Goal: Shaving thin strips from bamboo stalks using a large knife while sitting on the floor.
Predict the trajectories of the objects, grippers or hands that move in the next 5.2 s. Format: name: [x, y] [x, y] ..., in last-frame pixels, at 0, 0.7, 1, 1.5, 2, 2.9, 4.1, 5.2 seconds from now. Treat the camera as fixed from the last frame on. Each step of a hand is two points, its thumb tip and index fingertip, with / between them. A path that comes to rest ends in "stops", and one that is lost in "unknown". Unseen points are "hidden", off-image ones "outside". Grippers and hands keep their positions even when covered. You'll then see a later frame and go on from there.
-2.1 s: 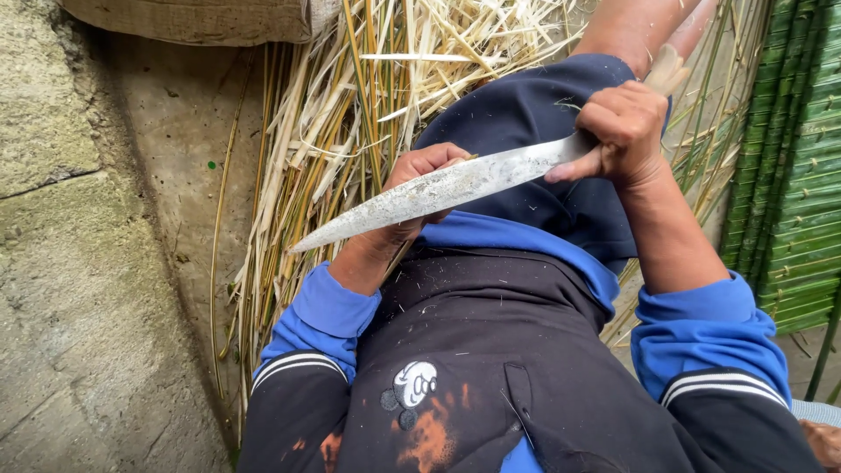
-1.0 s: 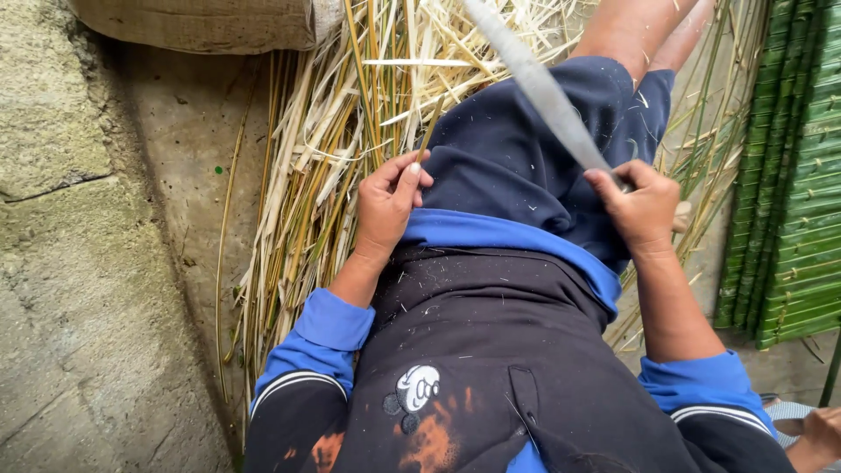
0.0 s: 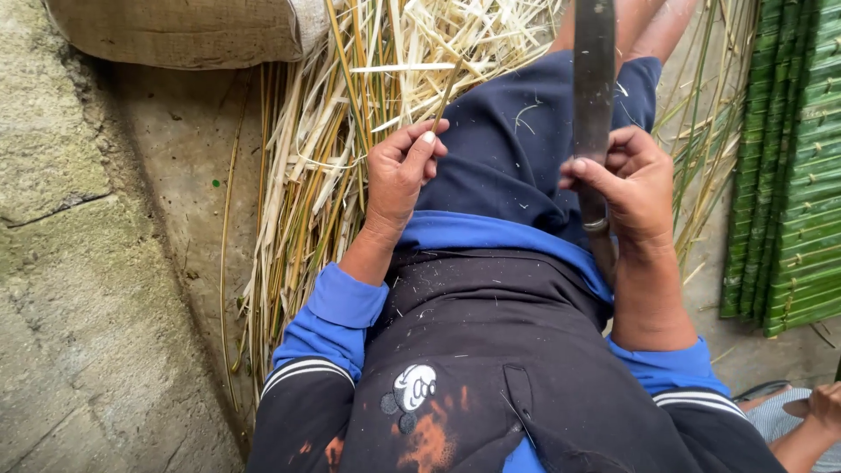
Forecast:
large knife with wooden handle: [593, 112] [450, 145] [448, 145] [437, 144] [434, 144] [429, 147] [428, 146] [435, 132]
thin green bamboo strip: [435, 127] [448, 157] [443, 159] [428, 153] [413, 154] [418, 159] [411, 155] [425, 146]
left hand: [429, 135]/[441, 121] [455, 158]/[461, 166] [448, 159]/[455, 161] [427, 162]/[435, 172] [414, 156]/[421, 162] [421, 159]/[425, 180] [414, 156]/[419, 169] [427, 150]/[431, 151]
right hand: [578, 162]/[601, 148] [467, 170]/[457, 137] [466, 166]/[459, 138] [444, 156]/[440, 127] [440, 160]/[427, 128] [427, 156]/[427, 136] [429, 160]/[421, 138] [438, 144]/[434, 138]

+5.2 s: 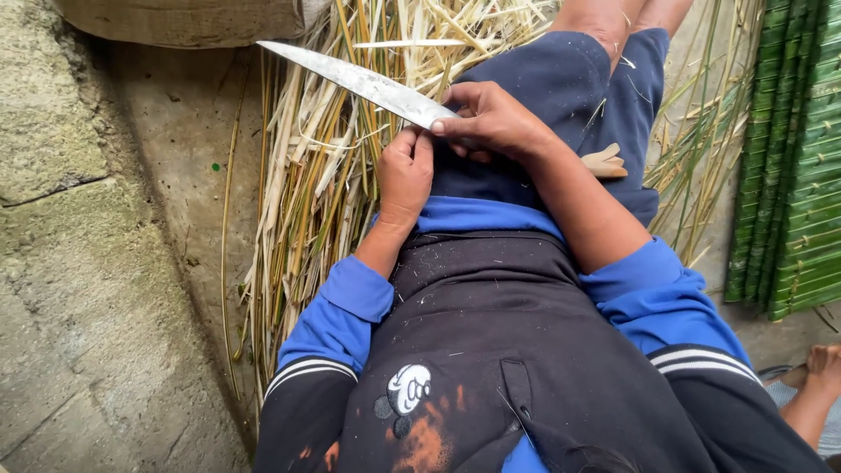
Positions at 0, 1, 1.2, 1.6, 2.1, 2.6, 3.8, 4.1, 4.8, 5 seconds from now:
large knife with wooden handle: [434, 116] [455, 78] [471, 65] [457, 80] [444, 113] [452, 75] [514, 68] [519, 72] [532, 50] [550, 49]
thin green bamboo strip: [423, 130] [407, 113] [411, 99] [429, 91] [434, 128] [435, 140] [447, 107] [456, 113] [438, 101] [435, 81]
left hand: [426, 134]/[430, 136] [404, 126]/[412, 113] [407, 110]/[416, 97] [427, 103]/[437, 102] [437, 132]/[445, 138] [430, 156]/[442, 161] [450, 117]/[445, 104] [458, 124]/[454, 112] [441, 110]/[436, 84] [438, 100]/[429, 66]
right hand: [437, 128]/[433, 122] [458, 88]/[453, 85] [478, 83]/[472, 78] [464, 100]/[457, 73] [447, 125]/[438, 110] [465, 95]/[465, 89] [476, 95]/[510, 59] [488, 99]/[512, 64] [541, 50]/[542, 79] [564, 51]/[571, 67]

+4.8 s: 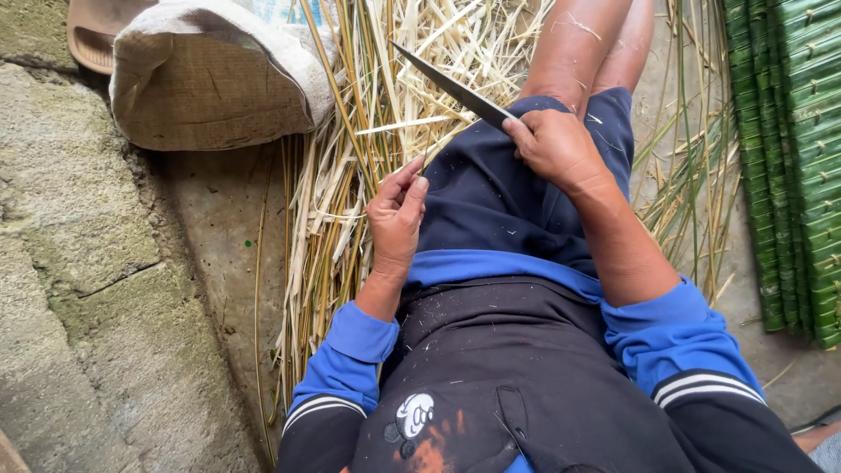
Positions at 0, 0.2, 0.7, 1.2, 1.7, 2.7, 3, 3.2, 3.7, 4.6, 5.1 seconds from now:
large knife with wooden handle: [502, 120] [519, 116] [535, 130] [473, 136] [468, 148] [459, 180] [453, 178] [450, 178] [447, 182] stops
thin green bamboo strip: [422, 172] [415, 159] [402, 153] [446, 166] [459, 177] [454, 202] [447, 201] [447, 201] [443, 203] [449, 202] [449, 208]
left hand: [425, 179]/[419, 160] [420, 172]/[408, 149] [394, 155]/[397, 130] [440, 171]/[443, 150] [449, 189]/[453, 165] [447, 216]/[452, 196] [443, 215]/[445, 196] [439, 214]/[442, 195] [436, 215]/[441, 197] [441, 212]/[447, 197] [440, 217]/[449, 202]
right hand: [508, 120]/[516, 140] [529, 117]/[541, 128] [525, 127]/[529, 140] [457, 170]/[479, 159] [460, 184]/[488, 154] [458, 212]/[480, 184] [453, 212]/[470, 184] [451, 208]/[466, 184] [446, 209]/[466, 186] [450, 204]/[471, 183] [451, 208]/[471, 193]

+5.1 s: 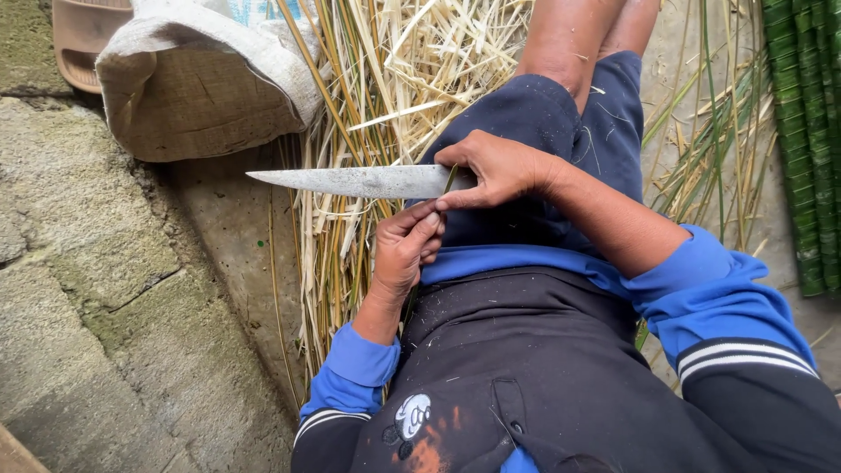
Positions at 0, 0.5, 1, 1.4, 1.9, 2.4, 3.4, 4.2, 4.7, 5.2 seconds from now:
large knife with wooden handle: [434, 181] [434, 185] [432, 185] [429, 185] [427, 189] [431, 184] [430, 186] [429, 173] [508, 105] [532, 130]
thin green bamboo strip: [440, 204] [441, 205] [441, 208] [440, 209] [438, 212] [436, 208] [437, 209] [426, 200] [419, 192] [375, 157]
left hand: [432, 214]/[440, 198] [434, 217]/[442, 201] [436, 216]/[443, 203] [434, 216]/[442, 204] [433, 220]/[439, 209] [431, 216]/[439, 204] [432, 217]/[437, 204] [420, 214]/[425, 195] [414, 203]/[416, 175] [382, 158]/[371, 127]
right hand: [440, 206]/[462, 186] [441, 209]/[468, 184] [444, 212]/[463, 182] [443, 216]/[461, 185] [444, 217]/[454, 185] [440, 214]/[457, 182] [440, 215]/[459, 182] [430, 207]/[457, 176] [494, 119]/[528, 127] [532, 137]/[553, 125]

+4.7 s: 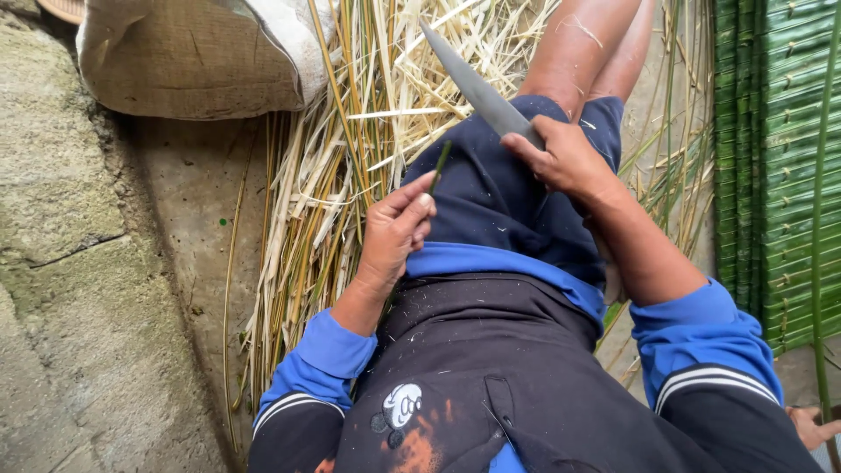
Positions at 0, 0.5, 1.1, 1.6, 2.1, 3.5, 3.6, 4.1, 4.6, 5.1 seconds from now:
large knife with wooden handle: [518, 129] [536, 155] [539, 153] [533, 151] [527, 149] [521, 153] [526, 153] [532, 147] [470, 148] [476, 159]
thin green bamboo strip: [431, 189] [402, 146] [438, 161] [437, 160] [436, 157] [439, 163] [439, 165] [442, 171] [446, 175] [457, 184]
left hand: [426, 199]/[431, 173] [408, 148]/[405, 116] [437, 163]/[444, 133] [435, 164]/[440, 135] [432, 164]/[437, 136] [438, 168]/[440, 150] [441, 172]/[441, 152] [441, 180]/[441, 160] [439, 182]/[445, 167] [452, 191]/[458, 178]
right hand: [505, 138]/[531, 152] [536, 160]/[553, 154] [547, 121]/[549, 122] [537, 116]/[543, 121] [527, 117]/[536, 115] [513, 118]/[519, 106] [531, 130]/[543, 125] [542, 147]/[545, 149] [460, 173]/[495, 151] [459, 187]/[499, 164]

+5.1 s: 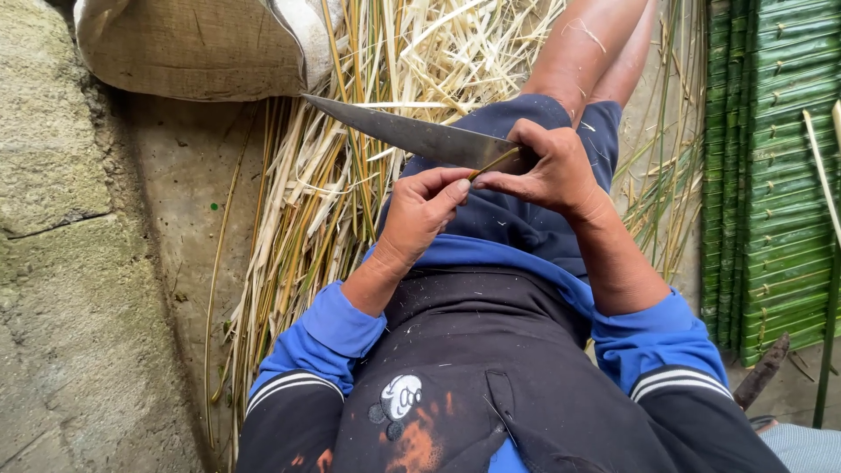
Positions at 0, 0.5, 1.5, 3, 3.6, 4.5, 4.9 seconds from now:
large knife with wooden handle: [493, 154] [489, 170] [504, 151] [540, 136] stops
thin green bamboo strip: [470, 177] [477, 191] [460, 172] [450, 151] stops
left hand: [465, 184]/[471, 172] [471, 199]/[474, 190] [456, 180]/[462, 167] [443, 157]/[454, 149] [440, 157]/[451, 149] [476, 114]/[480, 139] [461, 88]/[456, 135]
right hand: [473, 180]/[515, 160] [485, 197]/[510, 174] [483, 183]/[523, 152] [476, 134]/[479, 121] [462, 172]/[470, 161] [483, 150]/[486, 146] [482, 159]/[489, 153]

